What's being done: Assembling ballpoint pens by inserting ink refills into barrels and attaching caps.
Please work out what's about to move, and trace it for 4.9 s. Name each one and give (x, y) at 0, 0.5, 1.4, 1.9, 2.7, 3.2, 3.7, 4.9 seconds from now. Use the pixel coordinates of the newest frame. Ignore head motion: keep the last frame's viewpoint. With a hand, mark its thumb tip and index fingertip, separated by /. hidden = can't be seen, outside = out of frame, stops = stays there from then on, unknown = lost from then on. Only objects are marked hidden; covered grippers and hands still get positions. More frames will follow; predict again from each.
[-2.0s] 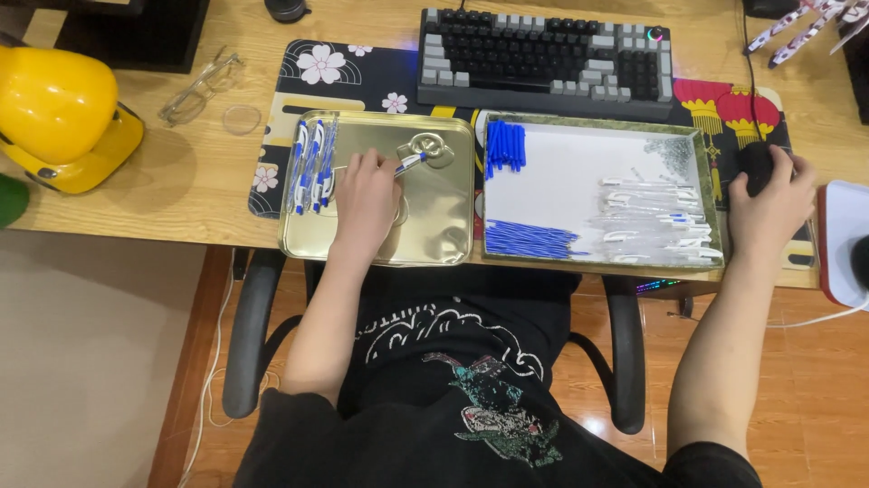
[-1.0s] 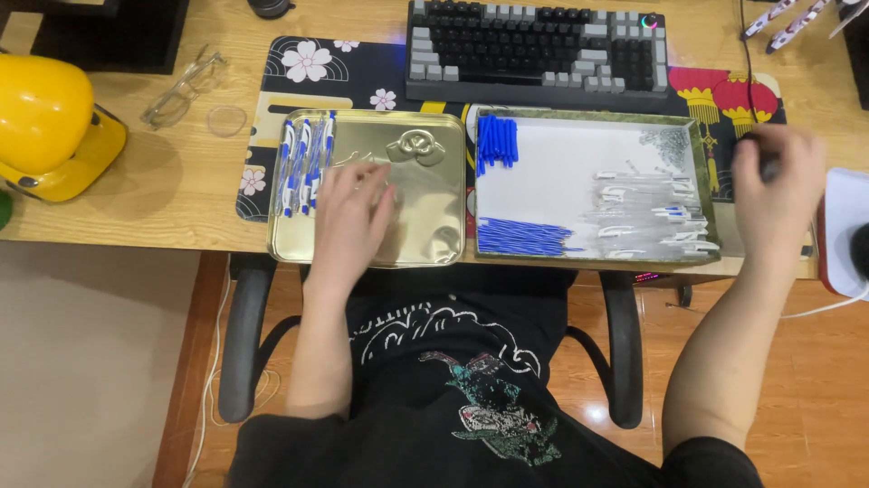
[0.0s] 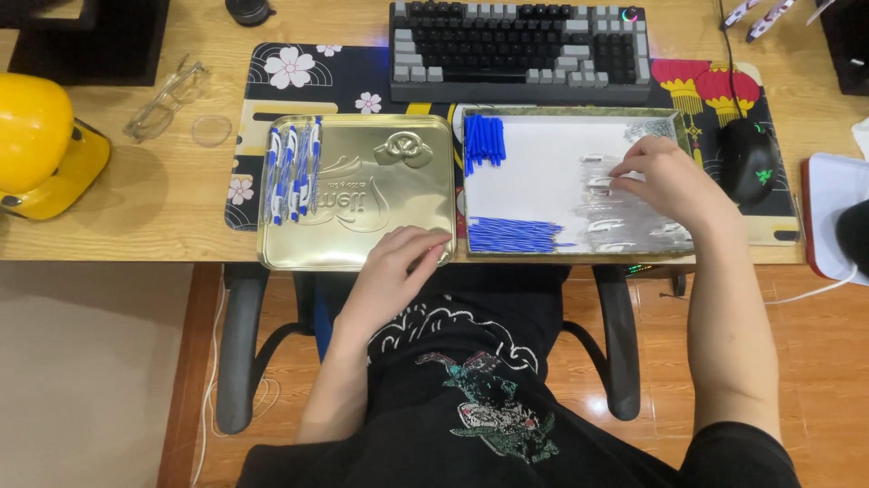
clear pen barrel with white clip: (627, 183) (551, 235) (480, 274) (485, 278) (483, 276) (482, 272) (481, 272) (469, 249)
small metal spring: hidden hidden hidden hidden hidden hidden (600, 142) (555, 169)
left hand: (438, 252)/(450, 240) (460, 268)/(469, 254) (482, 290)/(489, 270) (485, 294)/(493, 277) (482, 292)/(491, 274) (482, 288)/(490, 272) (481, 287)/(488, 270) (467, 264)/(469, 245)
right hand: (614, 183)/(613, 179) (556, 244)/(557, 232) (610, 135)/(622, 125) (631, 141)/(637, 134) (633, 145)/(639, 135) (632, 143)/(637, 136) (601, 148)/(605, 146) (557, 175)/(554, 167)

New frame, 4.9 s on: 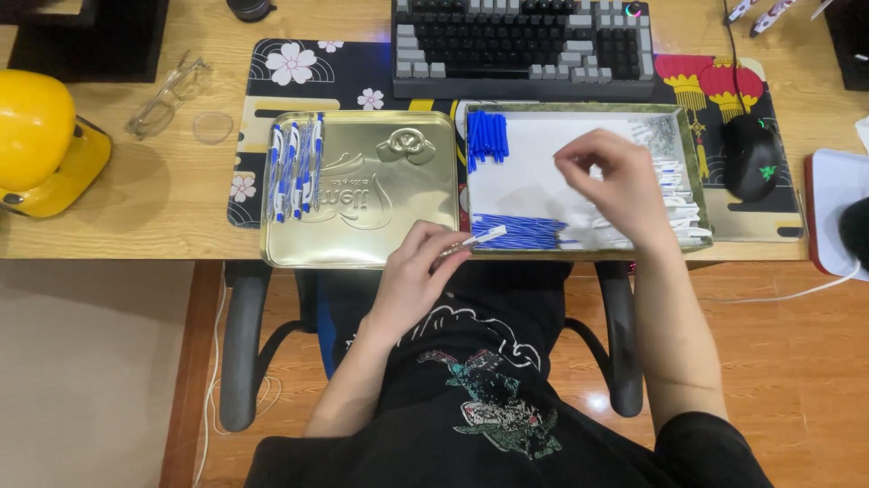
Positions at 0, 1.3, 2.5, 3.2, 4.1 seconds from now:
clear pen barrel with white clip: (470, 241) (470, 244) (449, 234) (444, 253) (432, 253)
thin blue ink refill: hidden (521, 223) (535, 185) (520, 203) hidden
left hand: (468, 256)/(470, 237) (466, 257)/(470, 240) (451, 243)/(460, 216) (465, 254)/(470, 237) (458, 250)/(454, 236)
right hand: (559, 166)/(555, 158) (508, 227)/(511, 208) (537, 188)/(548, 135) (532, 196)/(551, 175) (527, 157)/(526, 124)

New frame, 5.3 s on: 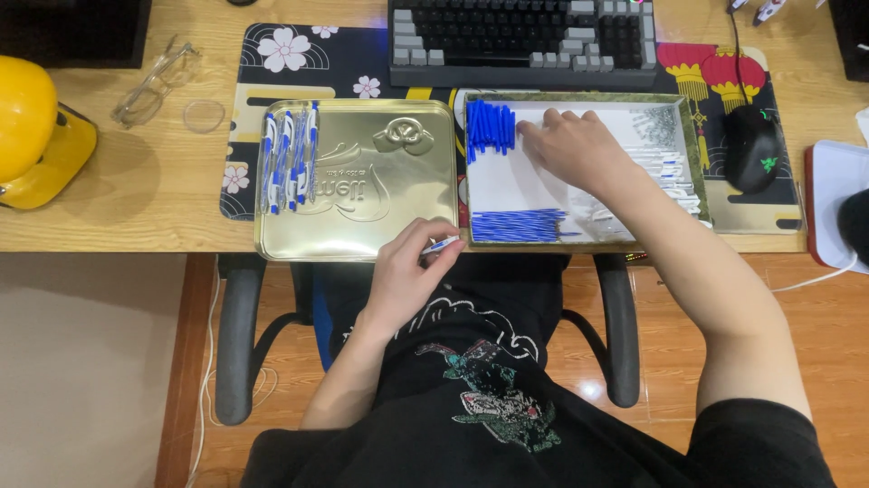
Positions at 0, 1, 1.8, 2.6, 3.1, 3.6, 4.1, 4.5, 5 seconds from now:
clear pen barrel with white clip: (434, 247) (436, 247) (441, 256) (437, 257) (441, 255) (441, 257) (445, 257) (452, 258) (471, 243)
blue pen cap: (520, 138) (531, 147) (474, 238) (471, 242) (476, 244) (466, 249) (467, 251) (473, 252) (509, 242)
left hand: (465, 245)/(460, 234) (464, 244)/(466, 234) (464, 256)/(468, 242) (460, 252)/(464, 241) (465, 256)/(469, 243) (464, 257)/(466, 243) (467, 258)/(469, 245) (475, 270)/(471, 241) (449, 247)/(461, 235)
right hand: (544, 149)/(526, 129) (534, 162)/(536, 145) (483, 238)/(477, 222) (485, 241)/(480, 233) (482, 247)/(490, 238) (469, 255)/(473, 250) (470, 255)/(467, 253) (474, 254)/(472, 246) (513, 241)/(506, 237)

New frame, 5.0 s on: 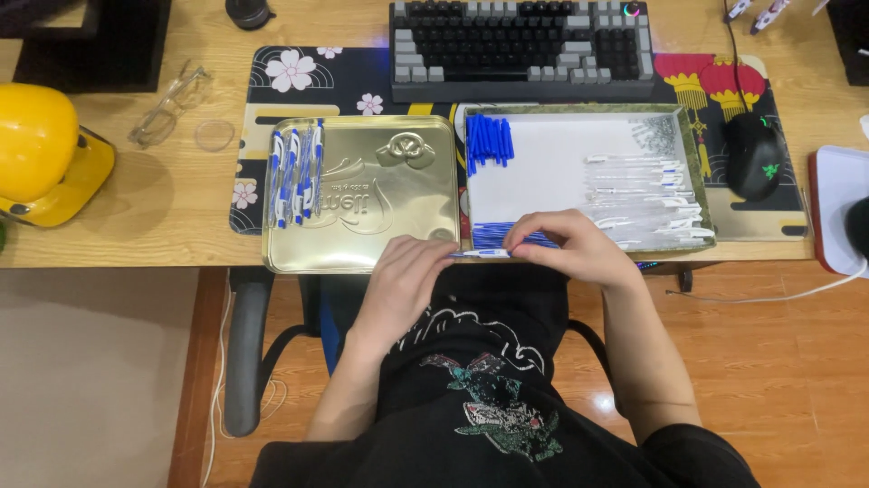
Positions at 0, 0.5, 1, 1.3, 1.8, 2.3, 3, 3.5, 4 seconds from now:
clear pen barrel with white clip: (472, 253) (483, 260) (478, 256) (481, 262) (478, 251) (451, 251) (385, 219) (392, 203) (365, 184)
blue pen cap: (511, 252) (516, 256) (509, 254) (516, 261) (512, 245) (474, 241) (363, 244) (363, 225) hidden
left hand: (451, 258)/(462, 246) (459, 267)/(475, 254) (457, 265)/(477, 248) (456, 265)/(481, 253) (457, 260)/(476, 240) (454, 260)/(455, 250) (396, 221)/(390, 209) (384, 214)/(372, 201) (358, 209)/(356, 198)
right hand: (514, 252)/(507, 247) (510, 252)/(482, 257) (535, 230)/(492, 226) (528, 255)/(487, 251) (513, 247)/(487, 241) (523, 236)/(497, 227) (513, 243)/(488, 236) (511, 246)/(484, 242) (508, 249)/(483, 244)

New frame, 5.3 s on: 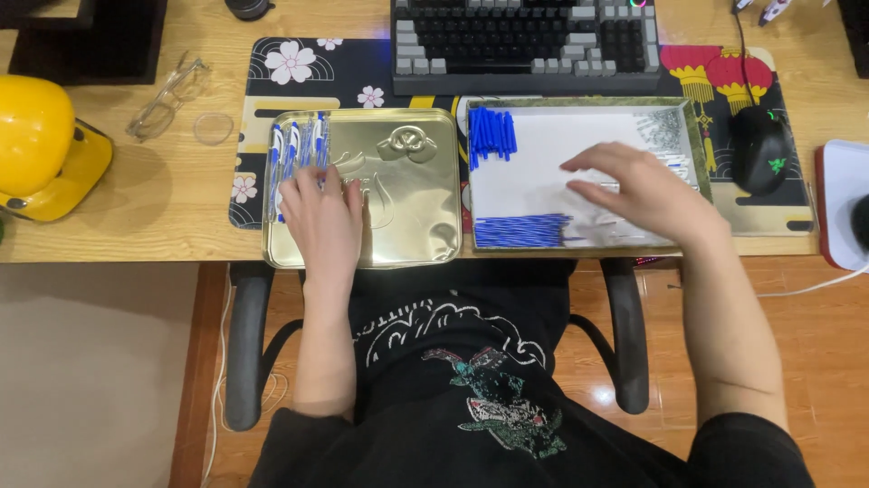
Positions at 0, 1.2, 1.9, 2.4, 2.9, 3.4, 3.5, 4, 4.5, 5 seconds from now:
clear pen barrel with white clip: hidden (528, 239) (492, 254) (494, 257) (495, 258) (494, 258) stops
small metal spring: hidden hidden hidden hidden hidden hidden hidden hidden (619, 141) (632, 119)
left hand: (351, 181)/(336, 174) (484, 268)/(484, 236) (484, 271)/(492, 252) (486, 272)/(493, 253) (488, 274)/(495, 253) (488, 272)/(495, 253) (488, 274)/(498, 252) (485, 273)/(495, 254) (487, 271)/(496, 252) (480, 268)/(489, 247)
right hand: (572, 190)/(562, 174) (561, 224)/(555, 211) (636, 127)/(646, 116) (648, 117)/(655, 120) (643, 117)/(653, 120) (659, 122)/(673, 131) (664, 125)/(676, 137) (661, 131)/(662, 124) (624, 146)/(624, 144) (641, 125)/(635, 116)

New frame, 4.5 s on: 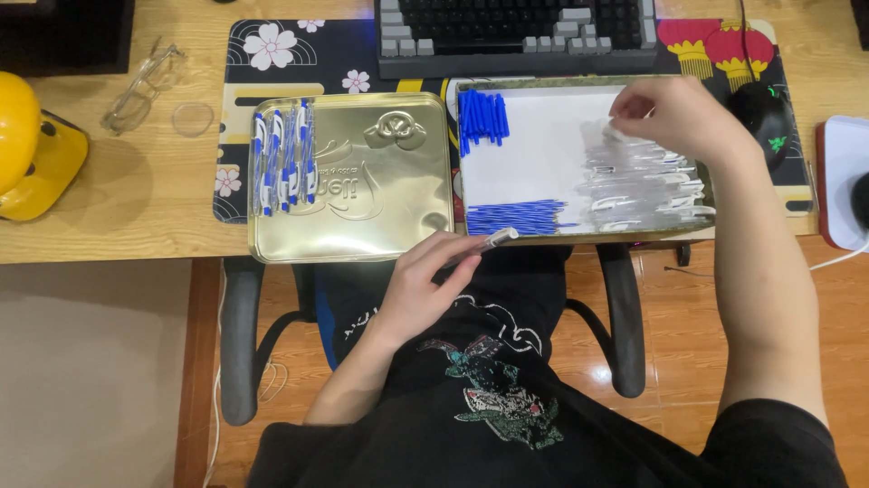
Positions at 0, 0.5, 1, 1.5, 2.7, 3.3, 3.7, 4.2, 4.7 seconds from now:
clear pen barrel with white clip: (483, 245) (484, 240) (477, 239) (468, 232) (461, 228) (460, 240) stops
thin blue ink refill: hidden hidden hidden hidden (508, 186) (534, 183) (509, 204) (517, 193) (499, 203)
small metal spring: (611, 122) (625, 98) (510, 230) hidden hidden hidden hidden hidden hidden
left hand: (475, 261)/(484, 241) (468, 257)/(477, 236) (471, 251)/(476, 233) (463, 248)/(467, 228) (455, 243)/(455, 225) (465, 250)/(463, 234) (453, 244)/(472, 215) stops
right hand: (616, 127)/(616, 125) (633, 105)/(627, 95) (515, 237)/(511, 226) (510, 208)/(504, 184) (504, 190)/(495, 183) (541, 151)/(543, 124) (530, 178)/(534, 169) (554, 164)/(562, 157) (518, 181)/(520, 171)

